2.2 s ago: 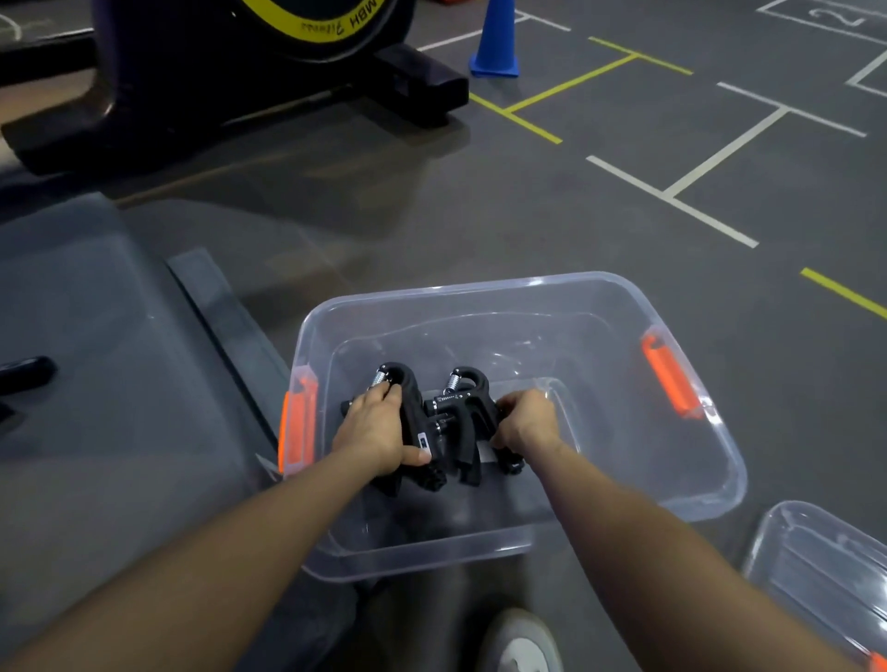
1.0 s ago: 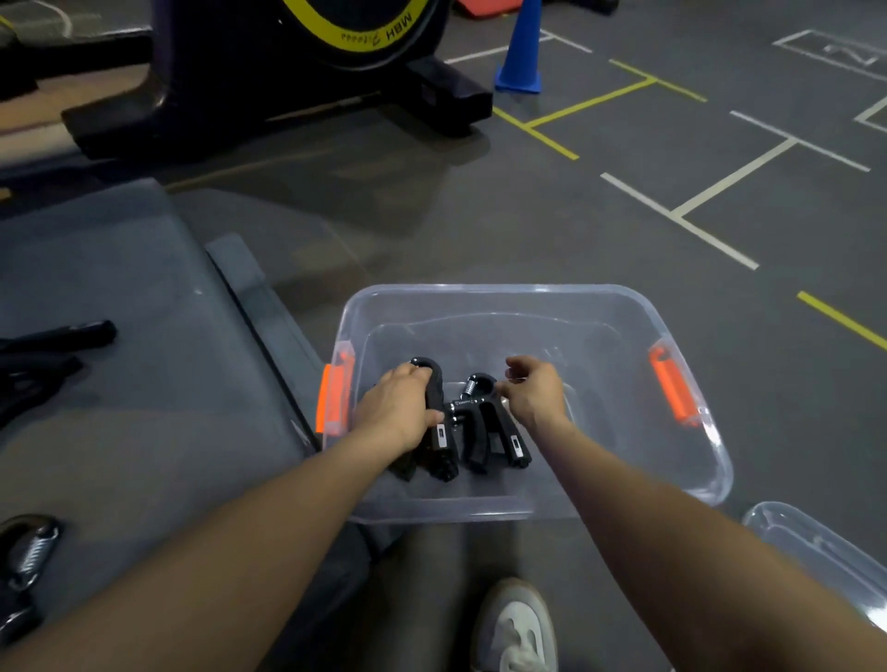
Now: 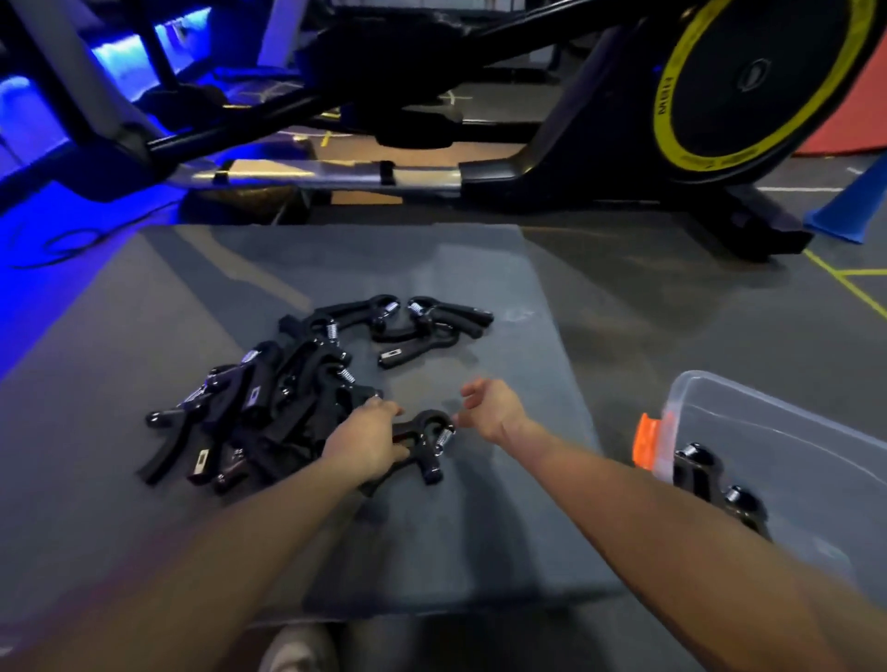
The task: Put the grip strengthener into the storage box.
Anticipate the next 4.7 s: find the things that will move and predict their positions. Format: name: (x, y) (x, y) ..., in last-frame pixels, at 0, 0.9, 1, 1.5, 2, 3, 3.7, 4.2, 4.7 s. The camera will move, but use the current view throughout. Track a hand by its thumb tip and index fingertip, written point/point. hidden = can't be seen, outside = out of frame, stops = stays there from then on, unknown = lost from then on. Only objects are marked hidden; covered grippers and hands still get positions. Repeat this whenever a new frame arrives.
black grip strengthener: (420, 441) (445, 418) (470, 394) (614, 343) (879, 351) (793, 509) (770, 533) (768, 537) (832, 557)
left hand: (410, 450)/(401, 408) (450, 435)/(437, 408) (478, 409)/(473, 394) (628, 323)/(633, 340) (836, 333)/(874, 356) (771, 428)/(785, 386) (793, 436)/(803, 406) (788, 440)/(795, 403) (740, 399)/(730, 357)
right hand: (453, 419)/(462, 397) (496, 400)/(506, 388) (515, 392)/(524, 379) (646, 372)/(644, 345) (883, 393)/(870, 343) (804, 536)/(805, 521) (780, 564)/(778, 544) (784, 555)/(767, 539) (789, 446)/(799, 427)

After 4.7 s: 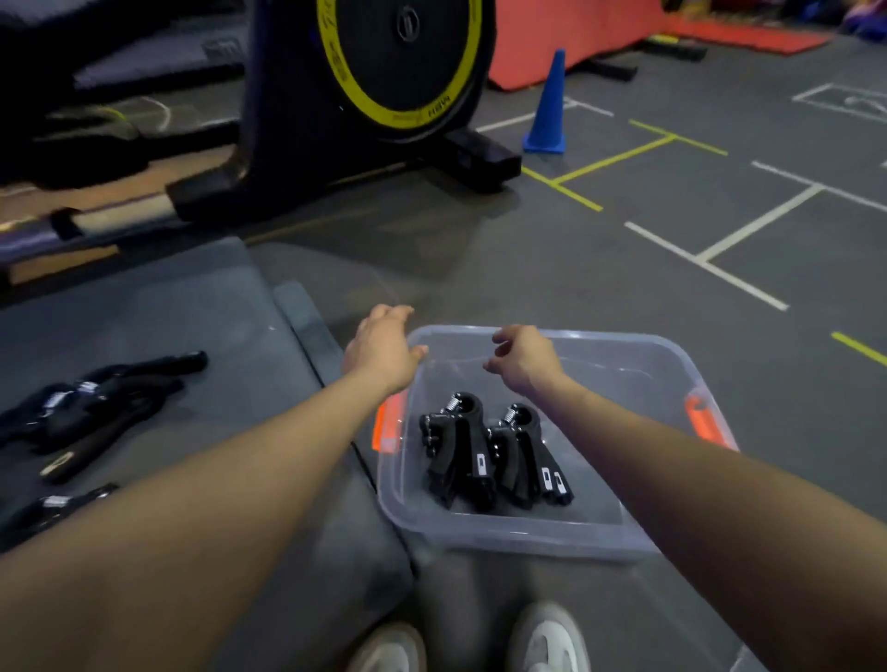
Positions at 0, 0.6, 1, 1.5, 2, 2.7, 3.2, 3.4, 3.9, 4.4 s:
black grip strengthener: (139, 377) (139, 377) (139, 377) (141, 377) (266, 305) (528, 364) (534, 426) (532, 434) (522, 441) (518, 450)
left hand: (423, 344)/(408, 305) (130, 397)/(112, 365) (152, 389)/(145, 353) (143, 393)/(155, 380) (225, 354)/(249, 336) (495, 385)/(500, 340) (490, 464)/(473, 412) (490, 475)/(472, 411) (491, 472)/(472, 408) (425, 399)/(421, 363)
right hand: (482, 366)/(493, 342) (215, 358)/(232, 328) (207, 389)/(221, 368) (227, 383)/(246, 369) (300, 299)/(297, 319) (540, 385)/(549, 366) (555, 435)/(554, 421) (555, 448)/(552, 432) (540, 454)/(533, 446) (475, 379)/(486, 360)

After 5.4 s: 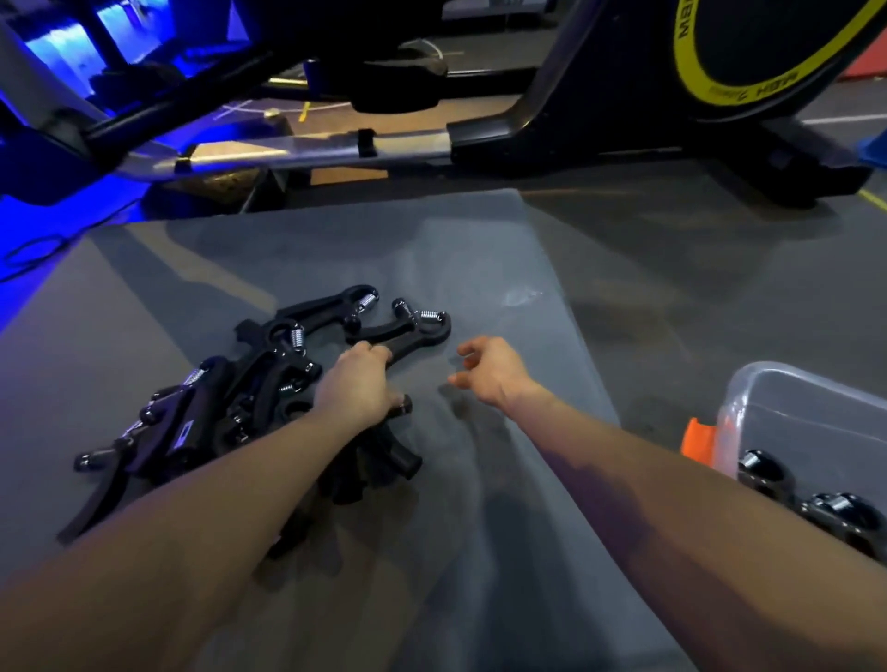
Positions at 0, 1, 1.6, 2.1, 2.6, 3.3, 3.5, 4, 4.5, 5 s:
black grip strengthener: (377, 441) (419, 374) (581, 368) (709, 342) outside (864, 556) (860, 556) (880, 562) stops
left hand: (402, 394)/(389, 353) (407, 376)/(398, 366) (596, 407)/(565, 369) (701, 357)/(681, 338) outside/(848, 468) (796, 579)/(779, 485) (797, 574)/(780, 486) (698, 416)/(691, 378) (414, 365)/(402, 328) (375, 364)/(380, 350)
right hand: (450, 377)/(460, 352) (480, 348)/(483, 344) (595, 344)/(610, 352) (735, 374)/(744, 345) outside outside (886, 588)/(882, 567) (727, 409)/(741, 379) (464, 372)/(482, 342) (448, 362)/(465, 339)

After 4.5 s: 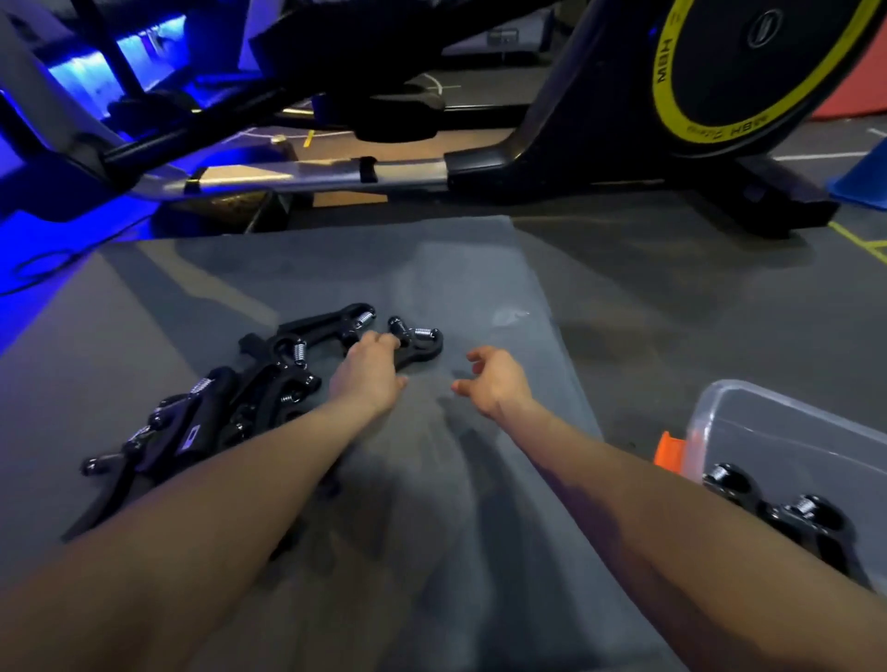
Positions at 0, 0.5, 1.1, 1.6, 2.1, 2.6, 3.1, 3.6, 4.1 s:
black grip strengthener: (407, 346) (400, 351) (550, 317) (795, 382) (882, 549) outside outside outside outside
left hand: (407, 376)/(397, 343) (371, 376)/(376, 363) (539, 359)/(536, 339) (800, 430)/(793, 405) (808, 546)/(783, 468) (845, 604)/(843, 526) (829, 604)/(855, 528) (833, 621)/(855, 537) (835, 621)/(853, 536)
right hand: (453, 384)/(471, 356) (439, 376)/(456, 354) (540, 339)/(549, 350) (772, 404)/(806, 407) (878, 563)/outside outside outside outside outside

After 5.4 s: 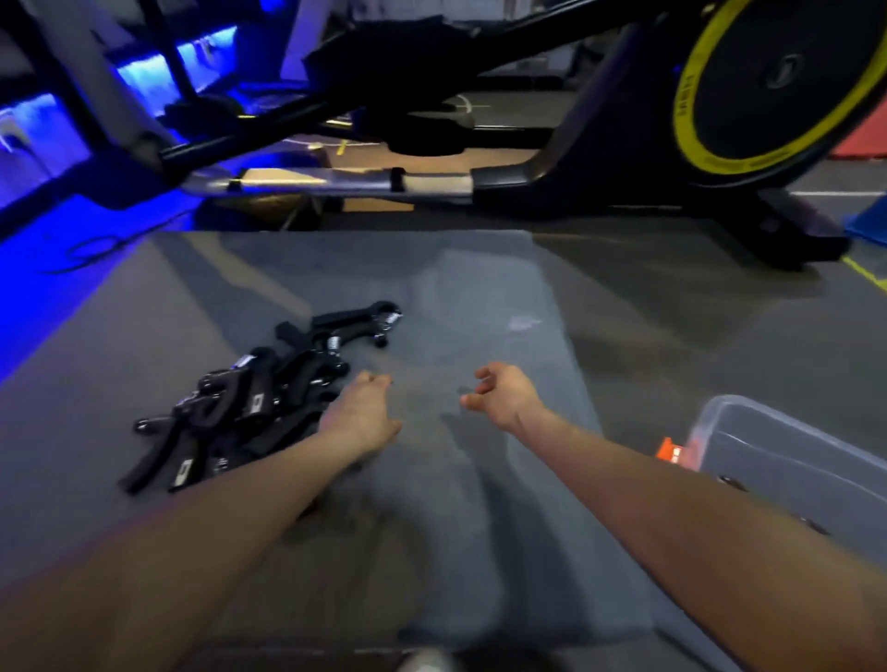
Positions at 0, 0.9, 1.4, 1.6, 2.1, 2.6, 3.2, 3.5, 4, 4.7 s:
black grip strengthener: hidden (352, 420) (556, 391) (656, 396) outside outside outside outside hidden hidden
left hand: (403, 422)/(389, 378) (366, 440)/(336, 408) (548, 376)/(552, 387) (626, 382)/(647, 390) (863, 493)/(858, 477) (884, 631)/(862, 546) (867, 656)/(842, 559) (863, 651)/(843, 555) (711, 453)/(697, 415) (399, 363)/(385, 335)
right hand: (463, 403)/(479, 382) (416, 392)/(437, 374) (557, 379)/(562, 359) (637, 402)/(632, 375) outside outside outside outside (789, 460)/(806, 441) (446, 363)/(465, 346)

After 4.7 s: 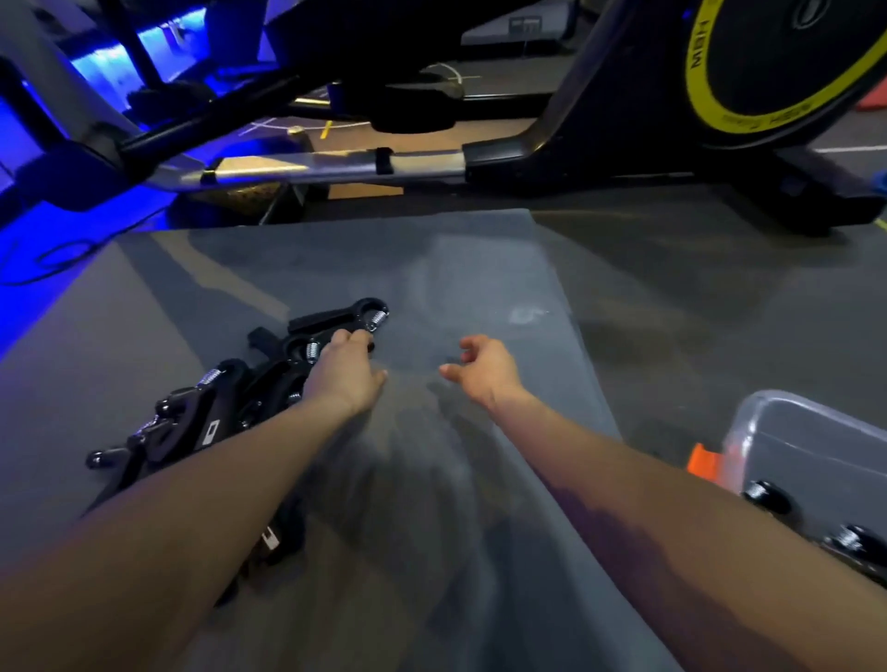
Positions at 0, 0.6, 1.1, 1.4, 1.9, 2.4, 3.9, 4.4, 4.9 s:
black grip strengthener: (341, 320) (345, 325) (497, 302) (670, 341) outside outside outside hidden hidden
left hand: (385, 371)/(369, 340) (383, 346)/(353, 314) (539, 291)/(522, 309) (711, 299)/(736, 327) outside outside outside (699, 458)/(677, 401) (379, 415)/(363, 369)
right hand: (440, 368)/(461, 346) (417, 352)/(430, 334) (545, 345)/(558, 319) (690, 366)/(712, 330) outside outside outside (733, 442)/(750, 408) (395, 401)/(413, 371)

